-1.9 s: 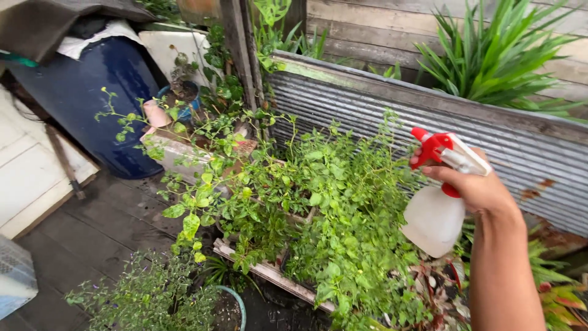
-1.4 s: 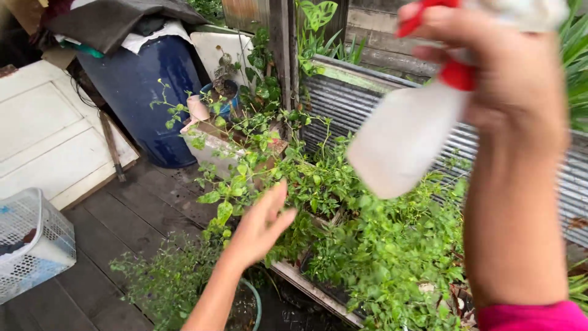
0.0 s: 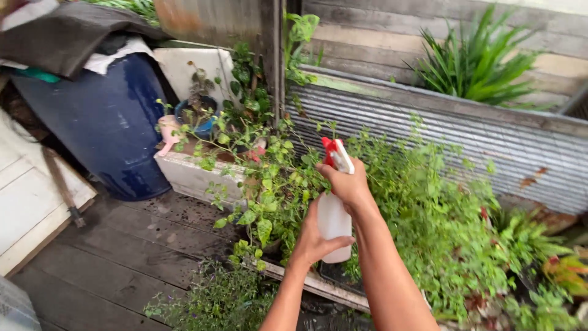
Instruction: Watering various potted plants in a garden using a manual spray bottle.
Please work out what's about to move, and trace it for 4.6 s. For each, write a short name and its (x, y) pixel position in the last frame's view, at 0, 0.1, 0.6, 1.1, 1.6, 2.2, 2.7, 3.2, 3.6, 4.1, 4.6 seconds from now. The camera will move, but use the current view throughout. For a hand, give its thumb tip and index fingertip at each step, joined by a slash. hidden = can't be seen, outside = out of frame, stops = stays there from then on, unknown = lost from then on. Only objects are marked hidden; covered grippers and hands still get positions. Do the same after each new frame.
white spray bottle with red nozzle: (335, 202) (335, 206) (333, 212) (332, 211) (337, 205) (354, 197) (349, 208) (368, 211) (377, 208) (389, 196) (375, 188)
left hand: (357, 244)/(327, 196) (357, 247)/(328, 199) (355, 253)/(327, 203) (355, 254)/(328, 203) (356, 251)/(329, 197) (363, 246)/(342, 185) (365, 256)/(342, 198) (387, 259)/(357, 202) (400, 252)/(368, 199) (400, 237)/(384, 188) (386, 229)/(372, 177)
right hand: (317, 168)/(324, 169) (316, 170)/(322, 169) (312, 178)/(318, 175) (314, 179)/(318, 176) (324, 171)/(328, 169) (348, 162)/(350, 156) (334, 177)/(342, 164) (353, 179)/(358, 174) (359, 176)/(364, 170) (376, 166)/(379, 160) (364, 157)/(368, 154)

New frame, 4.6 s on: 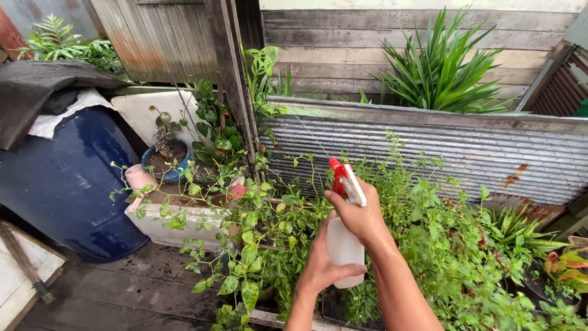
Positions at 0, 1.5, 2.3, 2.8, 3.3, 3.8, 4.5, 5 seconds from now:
white spray bottle with red nozzle: (345, 227) (322, 210) (336, 247) (348, 274) (367, 303) (376, 305) (392, 304) (399, 308)
left hand: (364, 271)/(342, 213) (335, 256)/(312, 198) (355, 284)/(333, 241) (355, 316)/(345, 269) outside/(372, 297) outside/(380, 294) outside/(385, 286) outside/(390, 287)
right hand: (329, 196)/(332, 192) (308, 175)/(310, 168) (314, 215)/(320, 215) (332, 243)/(340, 224) (362, 270)/(371, 258) (378, 268)/(386, 263) (405, 258)/(411, 269) (414, 266)/(417, 269)

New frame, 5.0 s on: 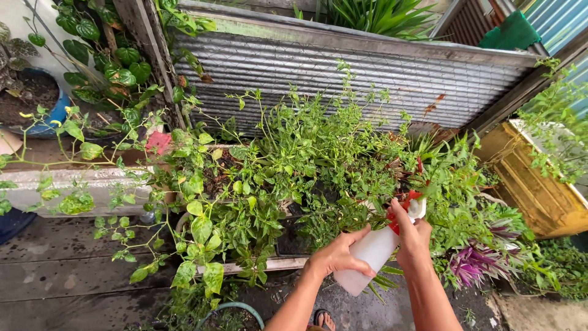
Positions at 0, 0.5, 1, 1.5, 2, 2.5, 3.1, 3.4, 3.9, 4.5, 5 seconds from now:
white spray bottle with red nozzle: (379, 245) (368, 248) (476, 301) outside (479, 307) (480, 294) (480, 288) (483, 287) (479, 275) (461, 270) (456, 271)
left hand: (368, 274)/(365, 225) (357, 284)/(361, 231) outside/(449, 270) outside/(534, 309) outside/(471, 296) (491, 326)/(472, 278) (490, 320)/(472, 273) (494, 318)/(471, 270) (494, 306)/(468, 259) (484, 304)/(459, 260) (472, 308)/(452, 269)
right hand: (396, 205)/(394, 207) (377, 217)/(380, 208) (474, 288)/(494, 238) outside/(567, 287) (460, 268)/(461, 267) (470, 255)/(466, 251) (472, 250)/(468, 247) (467, 250)/(464, 246) (458, 243)/(456, 237) (438, 238)/(435, 232) (444, 232)/(445, 231)

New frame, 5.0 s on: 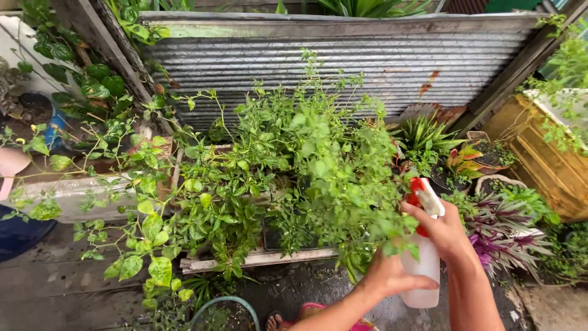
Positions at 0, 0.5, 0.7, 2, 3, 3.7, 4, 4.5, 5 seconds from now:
white spray bottle with red nozzle: (421, 248) (419, 268) (429, 277) (493, 214) (470, 209) (448, 196) (444, 193) stops
left hand: (431, 285)/(418, 247) (418, 309)/(409, 249) (429, 315)/(433, 274) (416, 185)/(400, 163) (358, 209)/(356, 193) (360, 213)/(357, 196) (371, 214)/(365, 198) (399, 215)/(387, 197) (403, 216)/(390, 200)
right hand: (408, 210)/(411, 208) (425, 235)/(423, 221) (427, 233)/(430, 227) (468, 192)/(469, 190) (450, 190)/(451, 187) (436, 175)/(435, 175) (431, 171)/(430, 171) stops

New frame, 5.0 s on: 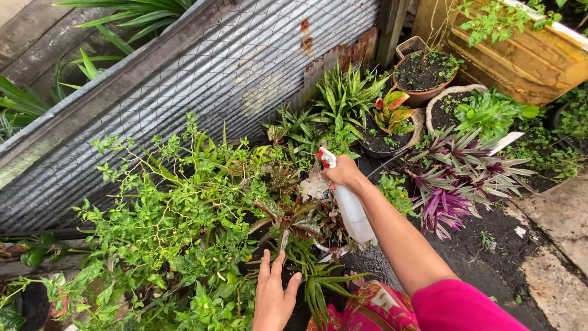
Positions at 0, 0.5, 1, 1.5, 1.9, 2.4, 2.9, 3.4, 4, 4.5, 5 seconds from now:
white spray bottle with red nozzle: (347, 199) (345, 199) (346, 203) (344, 206) (347, 221) (356, 293) outside outside outside outside outside
left hand: (297, 276)/(281, 254) (299, 275)/(284, 255) (299, 275)/(286, 256) (300, 281)/(287, 260) (295, 296)/(282, 271) outside/(276, 323) outside outside outside outside/(270, 318) (244, 317)/(244, 301)
right hand: (323, 176)/(327, 172) (325, 178)/(327, 177) (325, 181)/(329, 179) (323, 183)/(328, 180) (324, 195)/(327, 191) (329, 268)/(329, 260) outside outside outside outside outside

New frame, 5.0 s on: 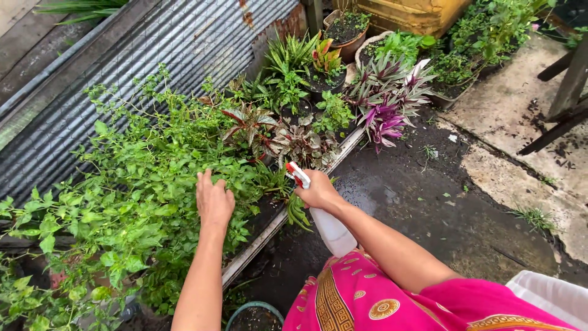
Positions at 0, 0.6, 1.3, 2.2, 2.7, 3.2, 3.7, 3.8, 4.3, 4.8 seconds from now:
white spray bottle with red nozzle: (323, 212) (324, 217) (325, 214) (336, 219) (334, 223) (334, 224) (332, 225) (333, 226) (329, 227) (315, 234)
right hand: (296, 192)/(297, 188) (296, 195)/(297, 191) (304, 188)/(307, 184) (322, 190)/(326, 188) (320, 195)/(323, 194) (321, 195)/(326, 194) (321, 193)/(327, 193) (323, 193)/(327, 193) (318, 195)/(322, 194) (308, 202)/(313, 202)

